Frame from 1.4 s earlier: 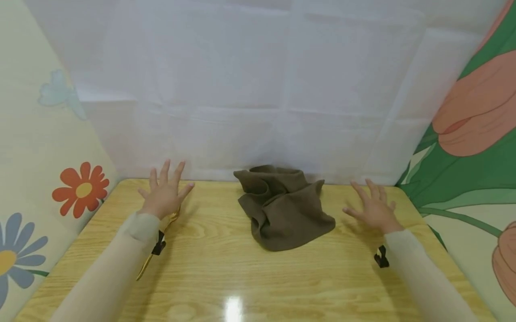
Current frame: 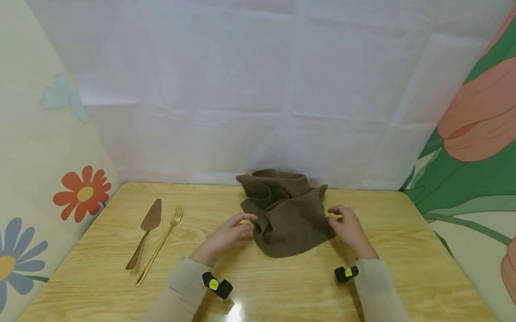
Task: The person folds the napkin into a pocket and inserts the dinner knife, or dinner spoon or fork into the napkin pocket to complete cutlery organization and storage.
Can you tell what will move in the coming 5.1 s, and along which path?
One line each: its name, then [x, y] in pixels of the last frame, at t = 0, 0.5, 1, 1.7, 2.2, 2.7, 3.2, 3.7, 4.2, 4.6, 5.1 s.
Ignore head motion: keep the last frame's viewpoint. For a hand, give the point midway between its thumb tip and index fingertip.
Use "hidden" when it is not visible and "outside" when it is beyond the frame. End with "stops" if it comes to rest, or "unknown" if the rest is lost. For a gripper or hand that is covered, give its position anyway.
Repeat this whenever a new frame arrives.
brown cloth napkin: [286, 214] [286, 215] [284, 213] [283, 216] [283, 219] [283, 221] [280, 223] [279, 230] [279, 238] [279, 236] [278, 241]
left hand: [239, 221] [246, 225] [231, 219] [223, 215] [211, 220] [215, 215] [214, 224] [199, 235] [189, 246] [202, 211] [206, 222]
right hand: [311, 214] [306, 218] [306, 222] [318, 229] [331, 239] [321, 223] [310, 218] [318, 227] [328, 236] [320, 213] [317, 211]

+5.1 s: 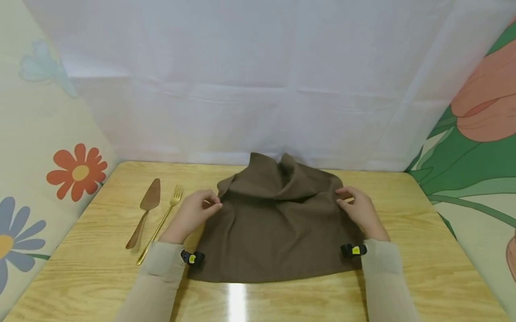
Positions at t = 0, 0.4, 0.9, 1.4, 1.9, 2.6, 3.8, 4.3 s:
brown cloth napkin: [279, 224] [273, 232] [274, 236] [275, 236] [276, 235] [279, 235] [285, 237] [278, 243]
left hand: [206, 204] [192, 207] [185, 214] [195, 184] [205, 184] [195, 180] [214, 229] [200, 240]
right hand: [319, 195] [314, 203] [327, 206] [324, 190] [315, 179] [323, 187] [325, 224] [325, 255]

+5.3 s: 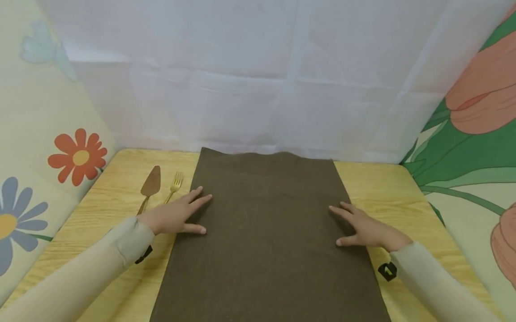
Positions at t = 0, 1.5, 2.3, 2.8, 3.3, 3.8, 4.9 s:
brown cloth napkin: [269, 233] [269, 229] [269, 228] [270, 227] [271, 225] [270, 222] [275, 180]
right hand: [313, 223] [308, 183] [319, 171] [321, 168] [325, 164] [323, 156] [347, 126]

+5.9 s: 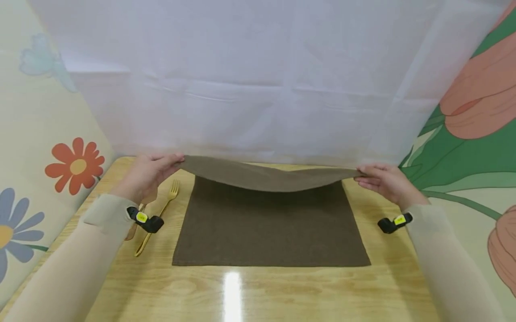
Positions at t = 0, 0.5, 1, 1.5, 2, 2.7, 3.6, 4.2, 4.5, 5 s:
brown cloth napkin: [272, 206] [272, 210] [271, 219] [271, 222] [275, 226] [275, 229] [277, 231] [277, 231] [276, 231] [267, 226]
left hand: [170, 158] [168, 186] [171, 218] [169, 226] [170, 232] [169, 235] [174, 243] [190, 191] [191, 184] [181, 181]
right hand: [342, 168] [349, 191] [346, 215] [345, 238] [349, 257] [349, 270] [353, 267] [342, 203] [336, 196] [327, 190]

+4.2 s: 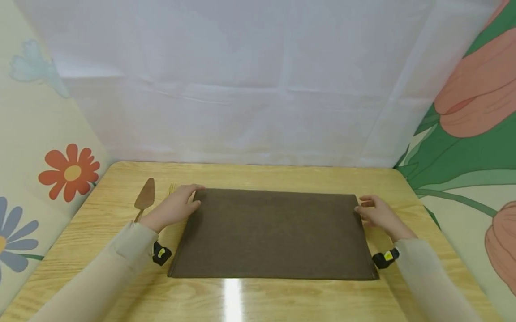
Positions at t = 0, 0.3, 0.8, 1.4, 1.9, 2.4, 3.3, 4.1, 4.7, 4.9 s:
brown cloth napkin: [276, 233] [275, 233] [265, 228] [259, 213] [260, 213] [260, 213] [259, 212] [260, 214] [264, 213] [264, 213]
left hand: [187, 195] [188, 187] [178, 185] [172, 177] [207, 181] [270, 224] [318, 249] [316, 249] [331, 237] [328, 236]
right hand: [340, 203] [334, 196] [324, 191] [319, 179] [321, 184] [324, 187] [323, 181] [318, 183] [326, 181] [325, 174]

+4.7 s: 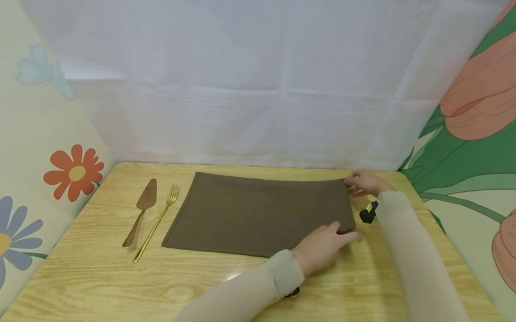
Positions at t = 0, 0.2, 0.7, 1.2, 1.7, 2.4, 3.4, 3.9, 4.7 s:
brown cloth napkin: [264, 215] [264, 215] [263, 214] [263, 216] [264, 216] [265, 215] [256, 208] [246, 210] [236, 208]
left hand: [331, 240] [328, 240] [313, 219] [314, 227] [318, 241] [316, 235] [239, 217] [212, 218] [177, 228]
right hand: [328, 183] [326, 176] [320, 161] [322, 176] [315, 182] [325, 180] [286, 152] [265, 161] [234, 156]

